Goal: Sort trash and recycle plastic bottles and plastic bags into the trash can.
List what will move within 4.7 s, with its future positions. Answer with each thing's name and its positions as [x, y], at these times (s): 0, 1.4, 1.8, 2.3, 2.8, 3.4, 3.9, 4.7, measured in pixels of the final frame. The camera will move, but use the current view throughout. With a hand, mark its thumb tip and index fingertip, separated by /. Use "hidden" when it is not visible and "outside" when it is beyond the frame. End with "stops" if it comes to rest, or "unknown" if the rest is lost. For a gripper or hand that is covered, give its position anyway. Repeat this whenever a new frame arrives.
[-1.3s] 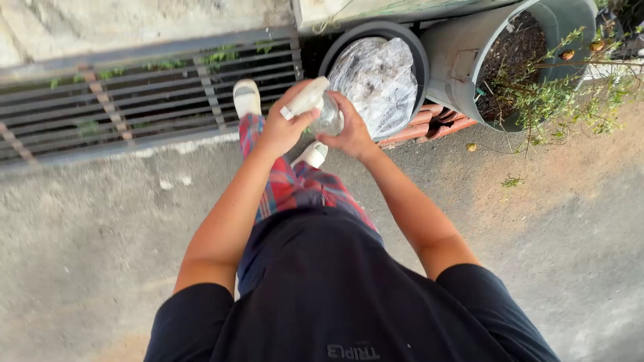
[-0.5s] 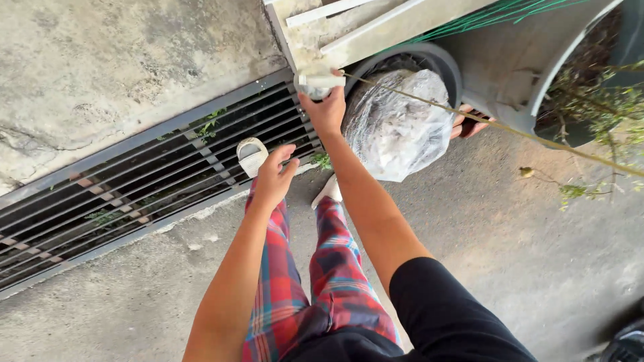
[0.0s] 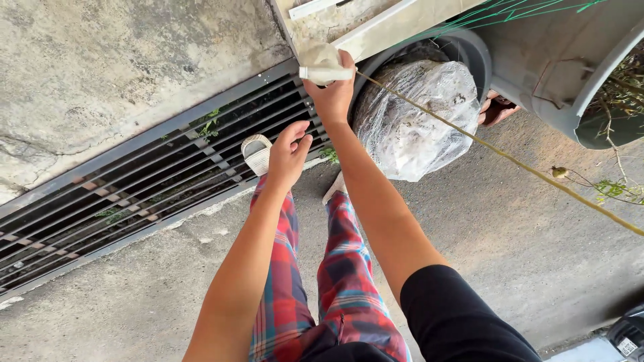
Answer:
clear spray bottle with white trigger: [322, 64] [359, 93] stops
large clear plastic bag: [418, 119] [418, 119] [418, 119] [417, 129] [438, 141] [436, 148] [437, 151] [423, 142]
left hand: [310, 137]/[307, 123] [388, 218]/[386, 209] [388, 198]/[385, 191] [378, 165]/[375, 159] [416, 167]/[400, 164] [447, 165]/[429, 159] [437, 183]/[435, 186] [402, 173]/[389, 170]
right hand: [303, 77]/[338, 49] [414, 188]/[432, 174] [419, 170]/[443, 156] [423, 145]/[434, 128] [461, 187]/[463, 183] [439, 194]/[440, 185] [448, 190]/[449, 175] [440, 172]/[437, 162]

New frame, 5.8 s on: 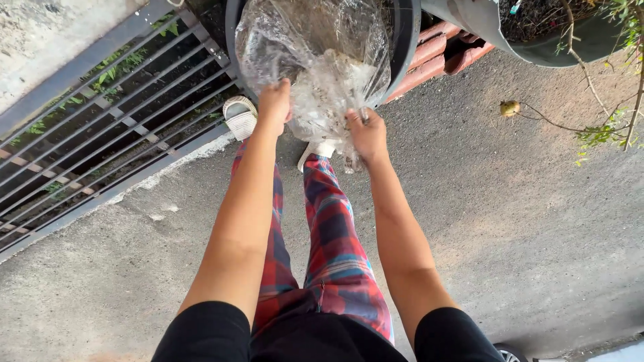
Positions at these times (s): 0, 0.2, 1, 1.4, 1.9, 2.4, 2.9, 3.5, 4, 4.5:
large clear plastic bag: [317, 68] [321, 70] [329, 61] [309, 66] [326, 74] [324, 75] [315, 78] [328, 89] [334, 100] [323, 106]
left hand: [286, 79]/[289, 92] [301, 116]/[302, 124] [272, 83]/[278, 91] [267, 98]/[256, 99] [315, 109]/[313, 84] [295, 108]/[288, 77] [274, 110]/[281, 71] [312, 148]/[315, 120] [368, 167]/[362, 156] [271, 120]/[274, 124]
right hand: [349, 111]/[348, 117] [378, 115]/[374, 116] [400, 101]/[395, 106] [305, 130]/[307, 126] [371, 114]/[369, 114] [351, 114]/[346, 125] [359, 127]/[355, 137] [372, 137]/[368, 146] [354, 133]/[373, 105] [343, 144]/[344, 120]

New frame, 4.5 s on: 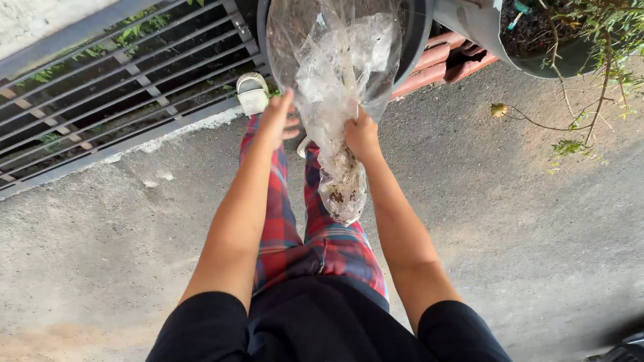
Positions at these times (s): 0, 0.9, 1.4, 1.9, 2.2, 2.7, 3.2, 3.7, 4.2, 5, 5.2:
large clear plastic bag: [337, 85] [364, 67] [361, 71] [381, 62] [396, 76] [395, 87] [382, 95] [402, 83] [397, 86] [360, 82] [383, 83]
left hand: [289, 91]/[289, 99] [354, 67]/[346, 78] [350, 59]/[348, 69] [367, 47]/[367, 53] [365, 45]/[350, 61] [357, 46]/[350, 61] [340, 34]/[337, 50] [303, 113]/[289, 102] [296, 105]/[286, 98] [272, 104]/[274, 104] [281, 107]/[281, 107]
right hand: [350, 122]/[353, 102] [425, 110]/[418, 110] [430, 106]/[422, 106] [447, 93]/[439, 100] [455, 121]/[447, 121] [456, 120]/[449, 124] [435, 81]/[428, 90] [499, 93]/[495, 91] [460, 101]/[453, 112] [387, 105]/[384, 105] [422, 108]/[423, 102]

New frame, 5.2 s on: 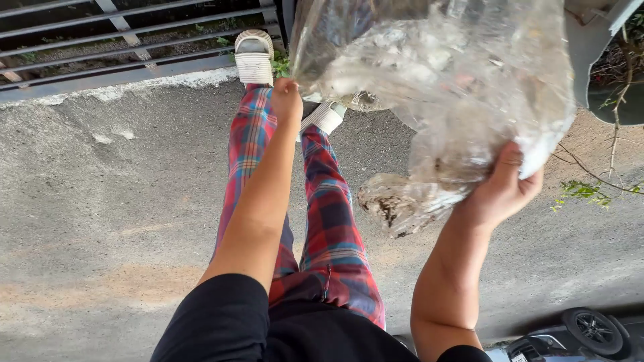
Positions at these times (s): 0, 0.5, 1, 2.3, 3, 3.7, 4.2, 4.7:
large clear plastic bag: [443, 88] [494, 131] [488, 111] [562, 204] [458, 273] [106, 181] [117, 135] [115, 119]
left hand: [293, 83]/[294, 83] [320, 83]/[321, 84] [306, 75]/[308, 77] [322, 78]/[321, 83] [214, 99]/[212, 96] [60, 180]/[88, 147] [123, 198]/[84, 157] [143, 181]/[111, 153]
right hand: [510, 140]/[511, 134] [634, 242]/outside [629, 219]/[609, 232] outside outside [251, 277]/[220, 277] [253, 220]/[245, 199] [298, 211]/[302, 195]

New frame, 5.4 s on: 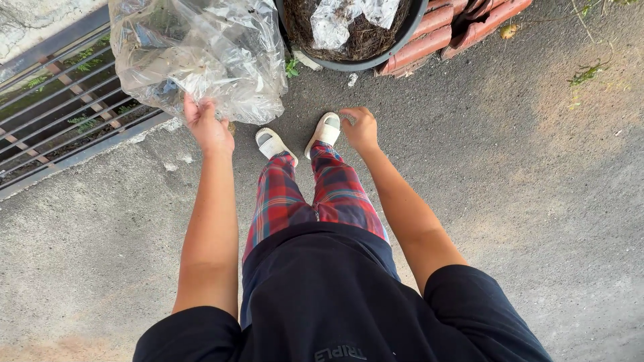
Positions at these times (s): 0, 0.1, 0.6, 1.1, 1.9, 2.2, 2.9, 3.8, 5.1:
large clear plastic bag: [199, 56] [201, 55] [219, 40] [200, 11] [214, 9] [225, 28] [193, 9] [236, 40] [176, 12]
left hand: [211, 103]/[190, 88] [216, 103]/[195, 88] [222, 89]/[203, 78] [207, 74]/[190, 60] [236, 71]/[235, 51] [238, 83]/[238, 58] outside/[129, 2] [221, 23]/[217, 28] [177, 94]/[171, 93]
right hand: [345, 120]/[342, 111] [344, 116]/[342, 109] [340, 88]/[341, 85] [333, 64]/[338, 62] outside outside [231, 65]/[227, 60] [244, 90]/[236, 84] outside

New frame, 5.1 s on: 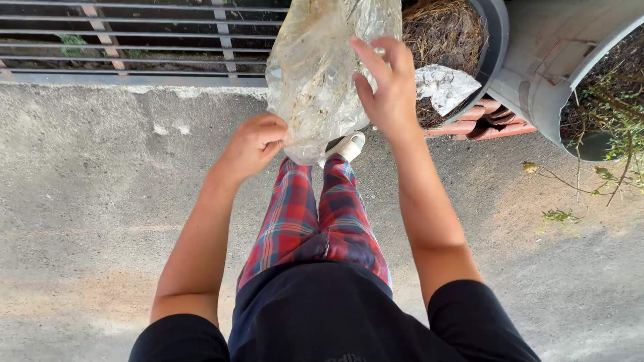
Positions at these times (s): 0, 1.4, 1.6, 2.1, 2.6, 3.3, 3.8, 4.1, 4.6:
large clear plastic bag: [324, 72] [313, 65] [312, 83] [329, 100] [343, 101] [345, 92] [340, 89] [335, 91] [316, 98]
small dirty whitish plastic bag: [444, 86] [444, 86] [444, 86] [444, 86] [444, 86] [421, 89] [430, 87] [478, 76] [425, 75]
left hand: [283, 142]/[280, 140] [241, 130]/[232, 124] [291, 140]/[285, 136] [323, 145]/[321, 144] [338, 151]/[332, 148] [333, 138]/[327, 130] [329, 135]/[324, 129] [325, 139]/[318, 132] [306, 134]/[304, 126]
right hand: [361, 77]/[362, 37] [322, 140]/[321, 136] [319, 149]/[319, 144] [334, 170]/[334, 164] [406, 128]/[413, 121] [423, 100]/[431, 95] [439, 96]/[437, 97] [466, 94]/[468, 91] [402, 102]/[405, 100]

